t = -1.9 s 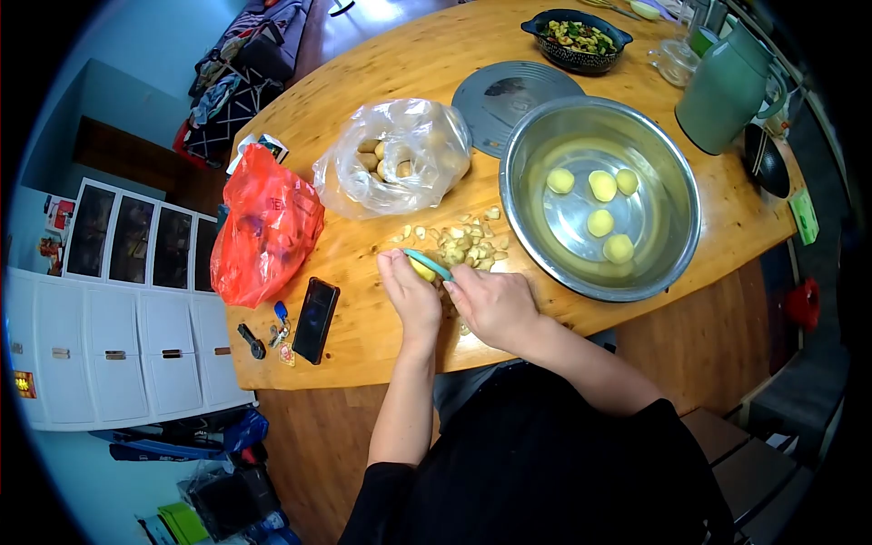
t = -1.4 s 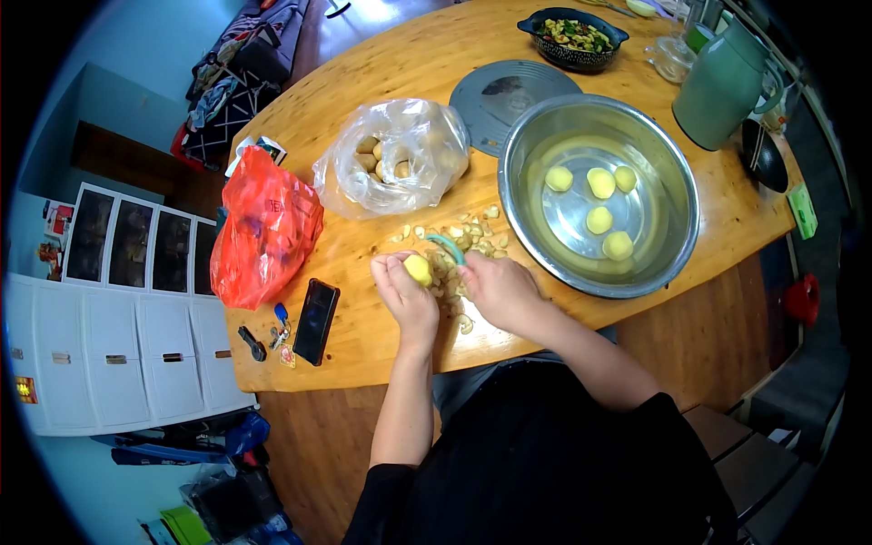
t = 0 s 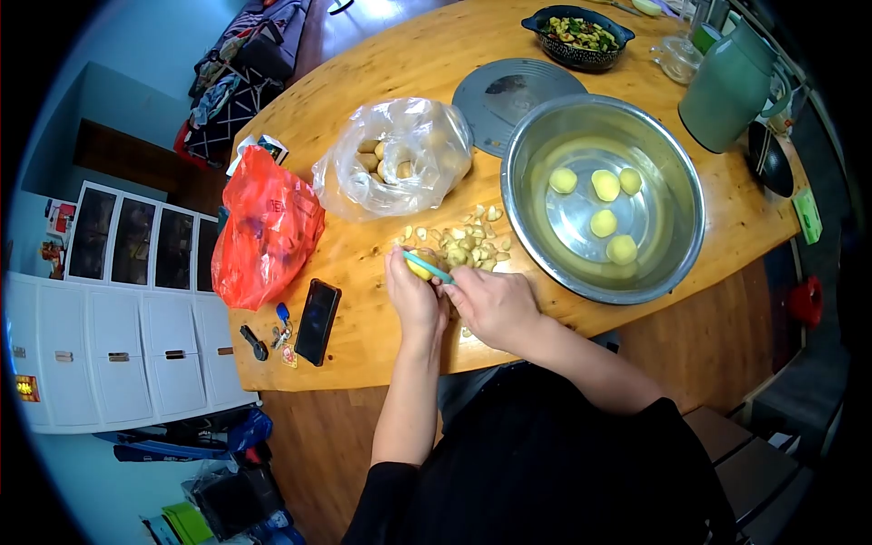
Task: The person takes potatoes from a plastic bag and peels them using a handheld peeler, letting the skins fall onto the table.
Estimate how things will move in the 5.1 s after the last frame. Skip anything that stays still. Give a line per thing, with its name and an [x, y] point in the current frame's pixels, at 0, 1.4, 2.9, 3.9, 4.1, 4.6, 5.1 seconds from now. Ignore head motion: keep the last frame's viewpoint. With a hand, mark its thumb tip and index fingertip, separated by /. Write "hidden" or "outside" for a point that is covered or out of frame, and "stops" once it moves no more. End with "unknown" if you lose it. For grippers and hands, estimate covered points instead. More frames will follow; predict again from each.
teal handheld peeler: [433, 270] [436, 266] [439, 264] [440, 260] [430, 272] [448, 249] [449, 252]

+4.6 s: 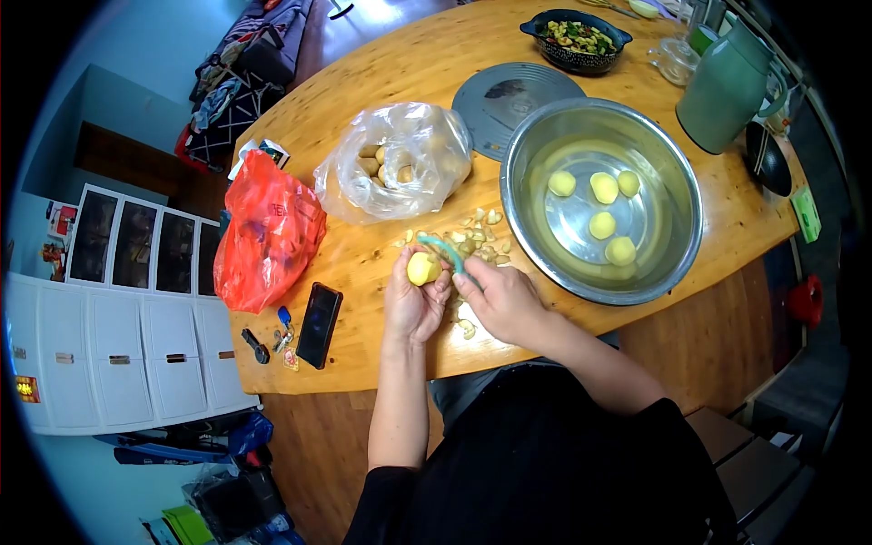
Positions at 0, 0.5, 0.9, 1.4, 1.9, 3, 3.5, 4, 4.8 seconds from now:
teal handheld peeler: [448, 252] [450, 255] [456, 255] [462, 245] [439, 270] [451, 260] [433, 271] [433, 271] [437, 292]
small peeled yellow potato: [422, 268] [429, 269] [426, 268] [421, 261] [417, 269] [411, 272] [416, 275] [422, 276] [402, 275]
left hand: [400, 248]/[424, 249] [403, 251]/[422, 253] [407, 248]/[426, 251] [398, 248]/[421, 244] [391, 255]/[420, 257] [381, 260]/[406, 256] [387, 259]/[405, 262] [394, 262]/[411, 265] [377, 263]/[394, 263]
right hand: [459, 279]/[474, 282] [462, 280]/[476, 281] [463, 282]/[478, 284] [465, 268]/[469, 276] [452, 292]/[466, 288] [460, 282]/[471, 278] [450, 293]/[462, 291] [450, 294]/[461, 291] [468, 301]/[463, 283]

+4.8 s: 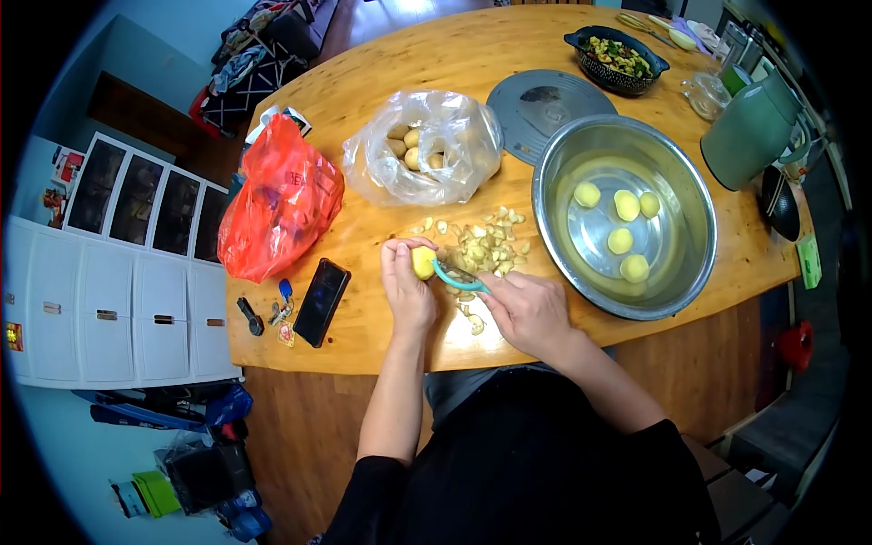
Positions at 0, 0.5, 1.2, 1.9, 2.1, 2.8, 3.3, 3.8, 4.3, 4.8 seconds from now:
teal handheld peeler: [456, 283] [459, 287] [459, 289] [454, 265] [458, 259] [471, 241] [480, 230] [487, 271] [505, 274] [484, 272]
small peeled yellow potato: [422, 262] [428, 264] [429, 265] [448, 268] [450, 263] [475, 241] [608, 227] stops
left hand: [399, 245]/[415, 248] [411, 248]/[421, 251] [410, 249]/[423, 252] [426, 252]/[435, 256] [426, 250]/[439, 254] [494, 232]/[479, 220] [598, 230]/[596, 210] [463, 252]/[470, 249] [397, 194]/[395, 182] [386, 142]/[386, 140]
right hand: [486, 296]/[484, 277] [491, 303]/[488, 284] [491, 308]/[492, 292] [470, 292]/[479, 291] [479, 283]/[485, 283] [473, 274]/[473, 286] [505, 262]/[500, 272] [492, 267]/[484, 288] [483, 305]/[505, 302] [474, 287]/[491, 284]

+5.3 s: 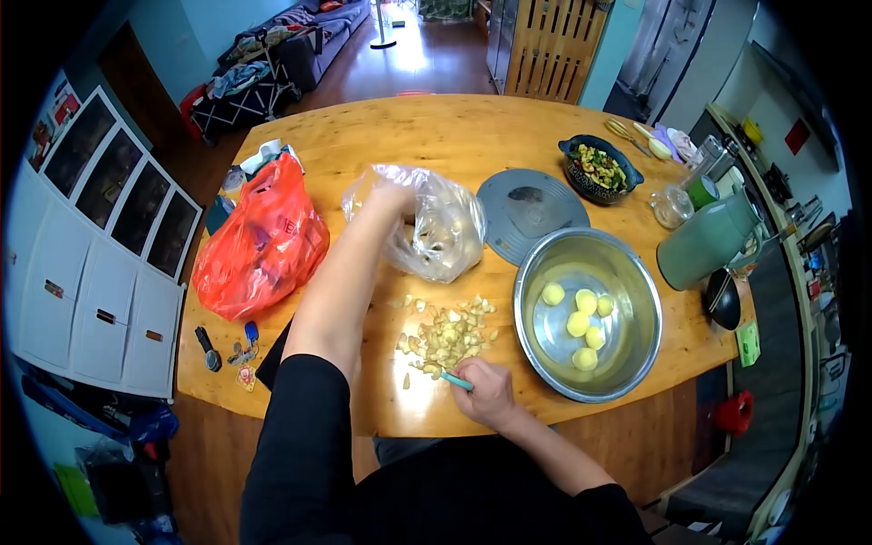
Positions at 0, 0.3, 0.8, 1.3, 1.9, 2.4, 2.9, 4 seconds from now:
teal handheld peeler: [456, 381] [463, 378] [494, 351] [448, 360] [424, 370] [442, 354] [429, 356] [433, 354]
small brown-skinned potato: hidden hidden [409, 343] [412, 375] [412, 370] [406, 370] [407, 372] [407, 359]
left hand: [412, 212]/[407, 201] [411, 198]/[407, 183] [400, 344]/[399, 329] [396, 370]/[411, 360] [389, 352]/[407, 353] [382, 351]/[399, 358] [381, 351]/[395, 358] [387, 346]/[401, 347]
right hand: [454, 378]/[463, 380] [457, 374]/[466, 376] [468, 362]/[480, 368] [451, 377]/[457, 371] [441, 392]/[445, 383] [453, 377]/[458, 370] [449, 381]/[449, 373] [439, 377]/[446, 368]

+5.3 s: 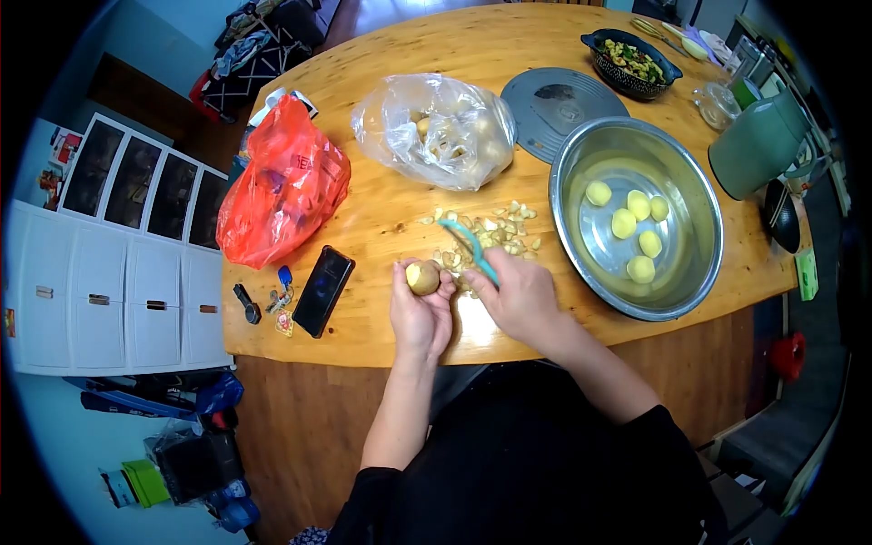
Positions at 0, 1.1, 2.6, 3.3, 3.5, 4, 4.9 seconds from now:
teal handheld peeler: [473, 247] [439, 279] [472, 252] [482, 276] [489, 270] [501, 259] [456, 277]
small brown-skinned potato: [422, 278] [437, 278] [435, 271] [450, 280] [450, 281] [455, 280] [454, 271]
left hand: [395, 262]/[417, 260] [410, 268]/[429, 268] [412, 251]/[430, 257] [442, 255]/[449, 259] [441, 255]/[447, 255] [445, 252]/[453, 259] [425, 255]/[450, 262]
right hand: [470, 276]/[489, 266] [459, 300]/[474, 299] [479, 278]/[480, 287] [487, 269]/[476, 289] [495, 262]/[481, 282] [508, 250]/[494, 268] [475, 302]/[485, 297]

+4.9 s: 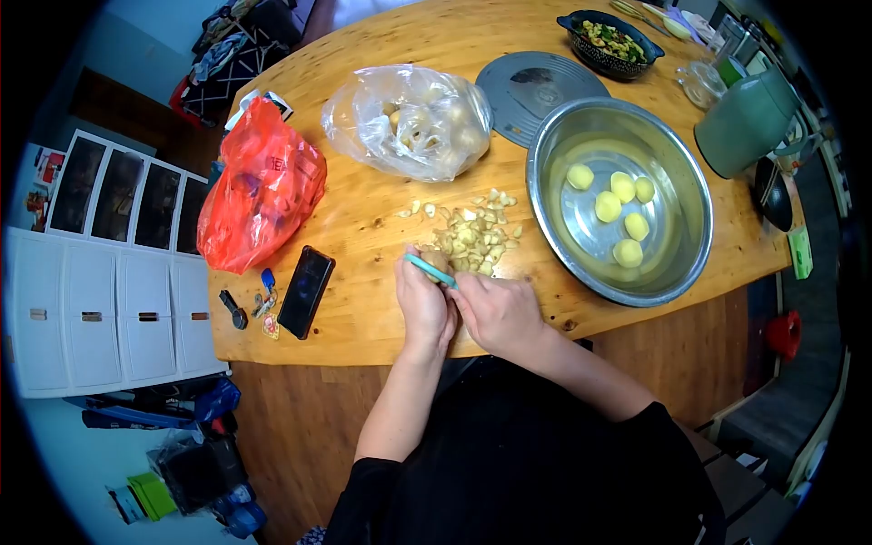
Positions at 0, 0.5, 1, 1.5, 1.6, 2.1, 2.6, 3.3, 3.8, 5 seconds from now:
teal handheld peeler: [433, 271] [464, 239] [431, 267] [471, 252] [459, 247] [444, 250] [456, 250] [467, 239] stops
left hand: [402, 249]/[428, 255] [394, 244]/[416, 242] [395, 242]/[423, 249] [392, 241]/[416, 237] [390, 242]/[417, 239] [380, 251]/[412, 250] [395, 240]/[410, 245] [394, 238]/[416, 243] [400, 240]/[416, 242] [390, 243]/[404, 245]
right hand: [455, 295]/[465, 289] [464, 270]/[470, 277] [452, 291]/[464, 289] [472, 262]/[472, 278] [462, 271]/[475, 274] [462, 278]/[475, 278] [464, 274]/[473, 273] [469, 264]/[474, 268] [472, 264]/[479, 269] [472, 262]/[481, 261]

